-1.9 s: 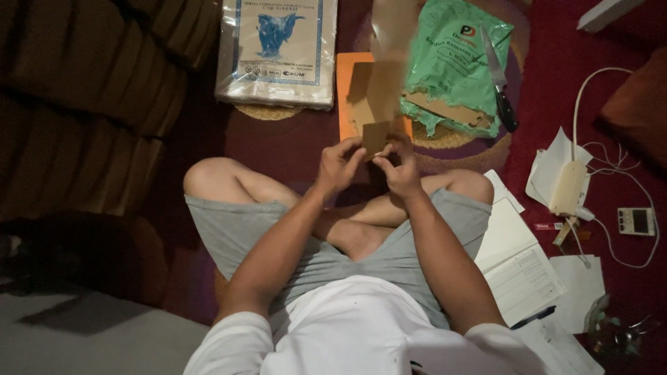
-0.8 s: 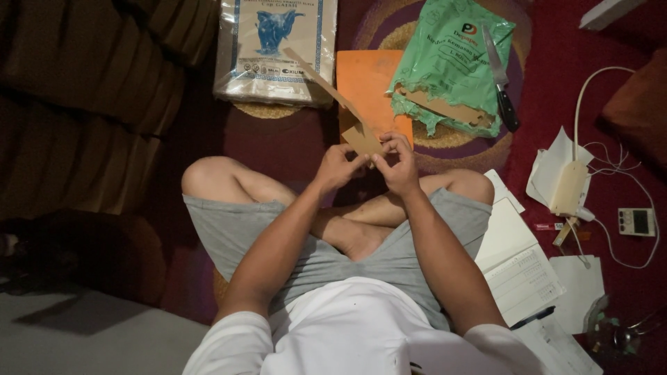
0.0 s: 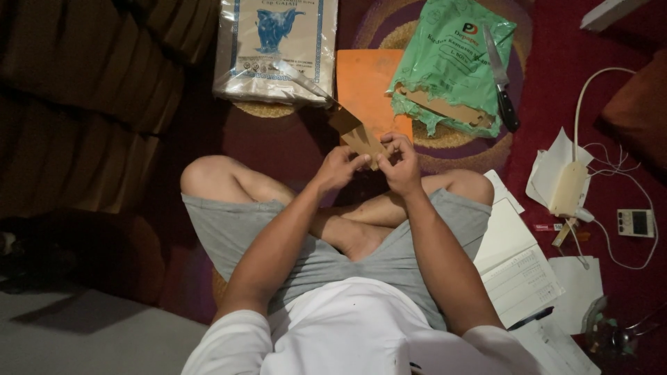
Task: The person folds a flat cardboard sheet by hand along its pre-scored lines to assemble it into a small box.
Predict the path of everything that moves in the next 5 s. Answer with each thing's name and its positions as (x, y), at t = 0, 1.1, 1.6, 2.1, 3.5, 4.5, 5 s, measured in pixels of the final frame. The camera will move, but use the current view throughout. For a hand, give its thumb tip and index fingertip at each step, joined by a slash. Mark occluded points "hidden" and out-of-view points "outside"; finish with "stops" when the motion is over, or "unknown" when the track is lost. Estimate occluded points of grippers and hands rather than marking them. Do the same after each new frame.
brown cardboard box blank: (350, 125) (352, 125) (349, 109) (340, 103) (373, 111) (382, 120) (372, 114)
left hand: (369, 157)/(366, 160) (371, 156)/(364, 160) (376, 160)/(369, 164) (366, 150)/(360, 159) (365, 162)/(365, 138) (366, 171)/(375, 149) (379, 165)/(380, 147)
right hand: (377, 153)/(390, 156) (371, 157)/(382, 154) (374, 158)/(390, 143) (375, 155)/(383, 142) (378, 144)/(393, 129) (385, 135)/(390, 146) (396, 136)/(398, 140)

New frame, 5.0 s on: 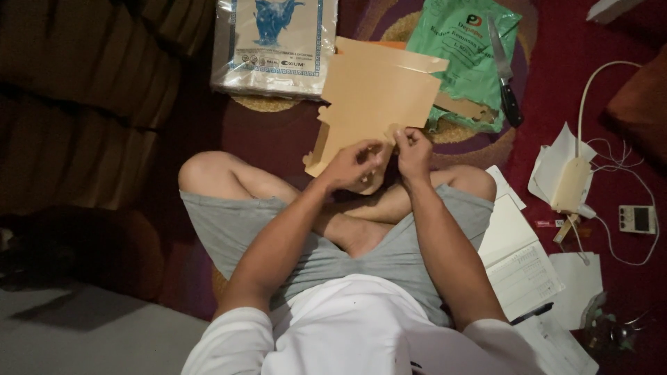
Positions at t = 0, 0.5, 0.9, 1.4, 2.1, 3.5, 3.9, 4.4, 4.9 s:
brown cardboard box blank: (373, 108) (387, 102) (390, 100) (376, 119) (375, 119) (401, 87) (413, 83) (392, 102) (395, 105)
left hand: (380, 160)/(382, 142) (321, 105)/(326, 104) (320, 100)/(332, 103) (346, 121)/(347, 123) (348, 118)/(335, 133) (329, 103)/(339, 103) (352, 125)/(344, 110) (372, 149)/(372, 129) (374, 147)/(370, 141)
right hand: (398, 130)/(399, 134) (418, 125)/(417, 133) (420, 124)/(418, 133) (410, 127)/(410, 134) (408, 128)/(408, 132) (417, 122)/(423, 111) (419, 116)/(435, 110) (383, 141)/(382, 133) (376, 144)/(379, 146)

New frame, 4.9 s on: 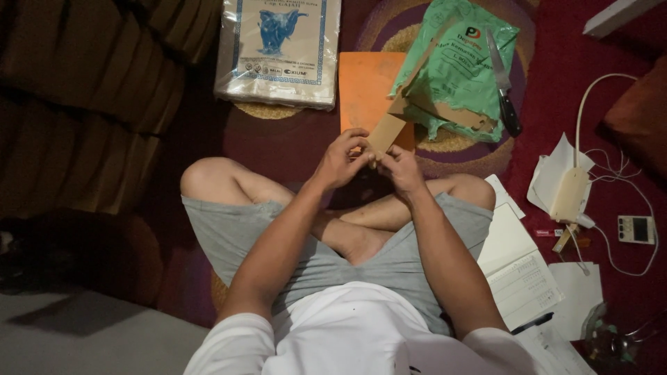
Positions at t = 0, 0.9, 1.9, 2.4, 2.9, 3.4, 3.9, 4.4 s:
left hand: (374, 155)/(371, 149) (364, 149)/(358, 154) (366, 147)/(357, 147) (368, 148)/(359, 148) (366, 150)/(358, 149) (368, 145)/(361, 151) (364, 148)/(358, 146) (366, 155)/(359, 137)

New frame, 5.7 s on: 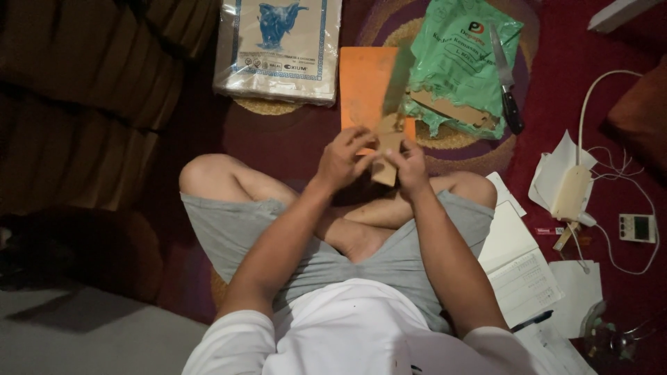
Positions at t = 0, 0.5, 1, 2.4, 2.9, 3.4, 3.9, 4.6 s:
brown cardboard box blank: (392, 123) (371, 133) (370, 125) (380, 118) (378, 119) (390, 121) (398, 123) (397, 124)
left hand: (379, 154)/(375, 137) (373, 143)/(367, 124) (369, 139)/(369, 139) (370, 145)/(377, 144) (370, 150)/(380, 143) (378, 155)/(383, 151) (380, 158)/(387, 156) (379, 157)/(383, 157)
right hand: (382, 150)/(384, 144) (372, 159)/(369, 145) (375, 149)/(377, 146) (384, 146)/(383, 146) (382, 151)/(382, 149) (390, 151)/(392, 145) (390, 151)/(394, 150) (401, 150)/(402, 146)

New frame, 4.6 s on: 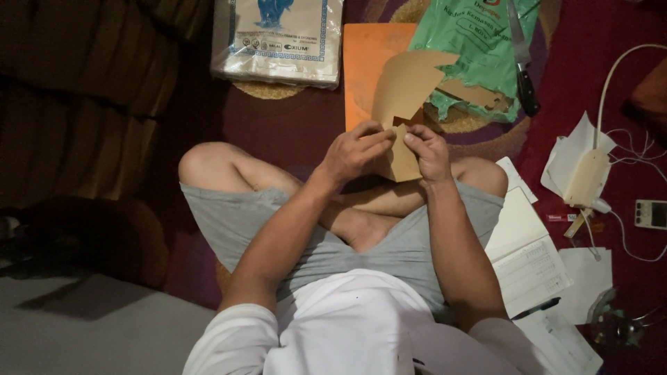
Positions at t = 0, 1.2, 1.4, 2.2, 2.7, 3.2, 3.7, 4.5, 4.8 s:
left hand: (383, 145)/(388, 145) (379, 146)/(388, 144) (381, 135)/(383, 130) (377, 138)/(377, 131) (379, 142)/(378, 133) (377, 133)/(375, 123) (377, 132)/(375, 120) (382, 144)/(388, 134) (384, 154)/(390, 141)
right hand: (407, 136)/(409, 131) (396, 136)/(403, 137) (389, 141)/(395, 140) (386, 140)/(394, 140) (384, 142)/(392, 142) (376, 140)/(382, 140) (382, 135)/(381, 136) (393, 143)/(394, 139) (389, 146)/(392, 137)

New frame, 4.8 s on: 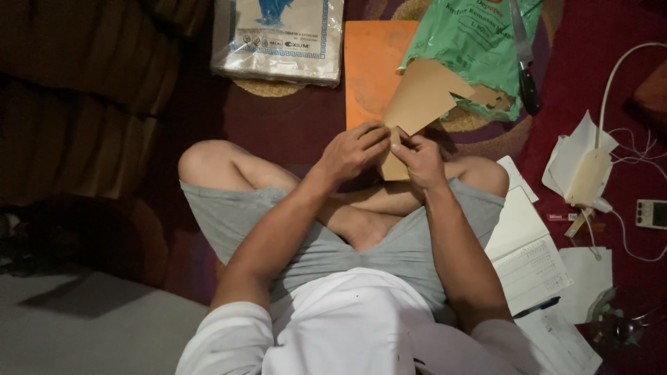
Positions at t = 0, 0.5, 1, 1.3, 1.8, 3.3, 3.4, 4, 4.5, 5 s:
brown cardboard box blank: (415, 112) (416, 110) (411, 130) (386, 120) (392, 92) (386, 149) (386, 149) (386, 124) (392, 108) (405, 90)
left hand: (385, 153)/(391, 140) (386, 145)/(392, 134) (383, 138)/(386, 128) (360, 115)/(359, 114) (339, 102)/(340, 98) (350, 135)/(353, 125) (350, 135)/(353, 126) (337, 128)/(333, 114) (337, 117)/(342, 118) (358, 119)/(350, 99)
right hand: (390, 145)/(393, 136) (388, 146)/(396, 138) (378, 152)/(388, 155) (384, 136)/(391, 127) (418, 130)/(411, 104) (432, 132)/(411, 130) (428, 136)/(411, 132) (428, 122)/(417, 128) (425, 121)/(427, 131) (417, 105)/(427, 127)

